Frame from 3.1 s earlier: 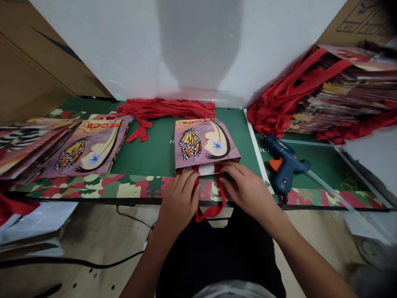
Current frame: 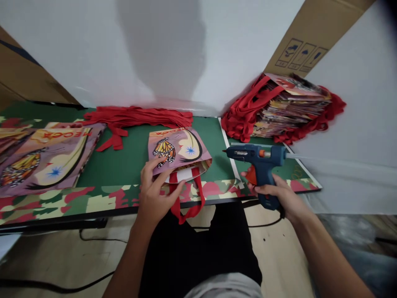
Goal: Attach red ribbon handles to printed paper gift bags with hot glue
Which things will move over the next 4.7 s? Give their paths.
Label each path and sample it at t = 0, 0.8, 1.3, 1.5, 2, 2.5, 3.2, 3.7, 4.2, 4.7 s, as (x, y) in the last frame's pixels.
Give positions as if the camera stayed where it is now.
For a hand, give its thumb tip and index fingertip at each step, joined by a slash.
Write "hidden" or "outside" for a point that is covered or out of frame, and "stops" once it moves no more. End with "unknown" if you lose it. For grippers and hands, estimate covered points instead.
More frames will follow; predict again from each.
blue hot glue gun: (262, 163) (279, 162) (287, 159) (287, 160) (284, 162) (283, 162) (258, 176) (204, 181) (199, 185) (199, 184)
right hand: (254, 187)/(248, 174) (258, 183)/(249, 170) (259, 178)/(253, 166) (257, 179)/(253, 168) (255, 183)/(250, 172) (254, 184)/(248, 171) (263, 210)/(260, 198) (224, 212)/(223, 198) (206, 196)/(205, 191) (203, 197)/(202, 193)

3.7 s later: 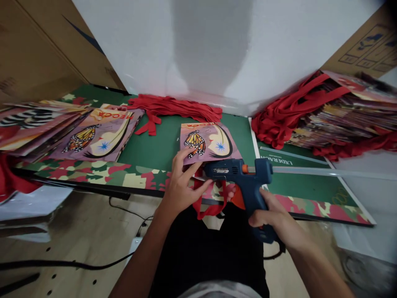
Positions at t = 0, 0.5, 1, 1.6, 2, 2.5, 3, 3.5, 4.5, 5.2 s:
blue hot glue gun: (247, 183) (244, 185) (239, 183) (238, 181) (244, 180) (249, 181) (258, 179) (258, 179) (266, 183) (252, 175)
right hand: (251, 219)/(249, 204) (234, 198)/(231, 192) (229, 198)/(226, 193) (228, 199)/(231, 202) (235, 199)/(236, 202) (242, 201)/(246, 208) (248, 199)/(252, 203) (248, 201)/(253, 203) (248, 201)/(253, 199) (241, 195)/(248, 199)

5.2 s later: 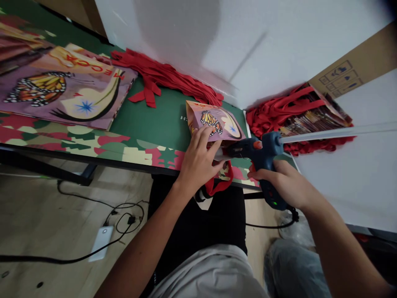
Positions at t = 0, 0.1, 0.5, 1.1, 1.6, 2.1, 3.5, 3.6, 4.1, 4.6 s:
blue hot glue gun: (262, 156) (261, 156) (259, 157) (279, 159) (266, 159) (261, 157) (276, 160) (277, 160) (263, 160) (255, 157)
right hand: (251, 173)/(254, 177) (250, 172)/(254, 176) (250, 172)/(252, 177) (265, 171)/(263, 176) (258, 177)/(257, 176) (252, 172)/(252, 175) (264, 174)/(262, 173) (267, 175)/(267, 175) (257, 174)/(258, 175) (252, 174)/(250, 170)

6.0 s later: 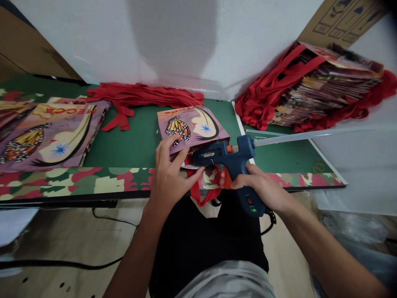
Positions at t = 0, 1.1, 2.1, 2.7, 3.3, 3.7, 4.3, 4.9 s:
blue hot glue gun: (233, 162) hidden (229, 159) (237, 157) (245, 154) (239, 156) (253, 157) (240, 153)

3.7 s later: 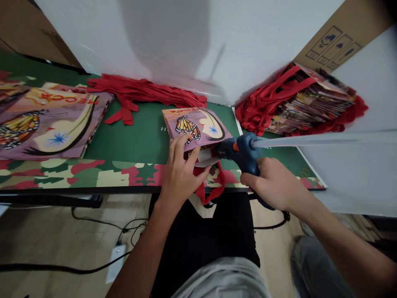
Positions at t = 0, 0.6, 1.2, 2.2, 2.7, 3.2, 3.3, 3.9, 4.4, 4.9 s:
blue hot glue gun: (244, 156) (257, 157) (246, 153) (249, 155) (250, 155) (246, 156) (246, 157) (254, 158) (252, 156) (249, 155)
right hand: (239, 175)/(258, 181) (249, 179)/(253, 178) (241, 175)/(243, 175) (245, 177)/(248, 177) (246, 175)/(251, 174) (242, 177)/(244, 179) (240, 177)/(245, 180) (245, 180)/(248, 179) (246, 177)/(247, 176) (244, 177)/(248, 178)

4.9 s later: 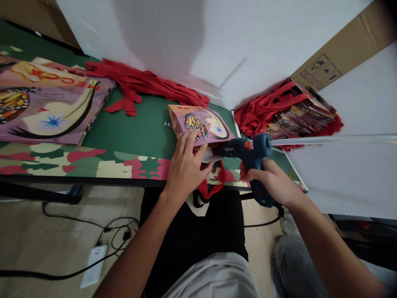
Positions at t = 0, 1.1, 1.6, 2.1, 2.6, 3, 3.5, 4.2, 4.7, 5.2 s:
blue hot glue gun: (251, 156) (248, 153) (258, 160) (249, 160) (241, 159) (240, 158) (248, 157) (253, 157) (244, 159) (246, 158)
butterfly gift bag with red handle: (201, 127) (202, 128) (206, 128) (210, 127) stops
right hand: (245, 175)/(248, 177) (247, 174)/(252, 174) (257, 177)/(248, 171) unknown

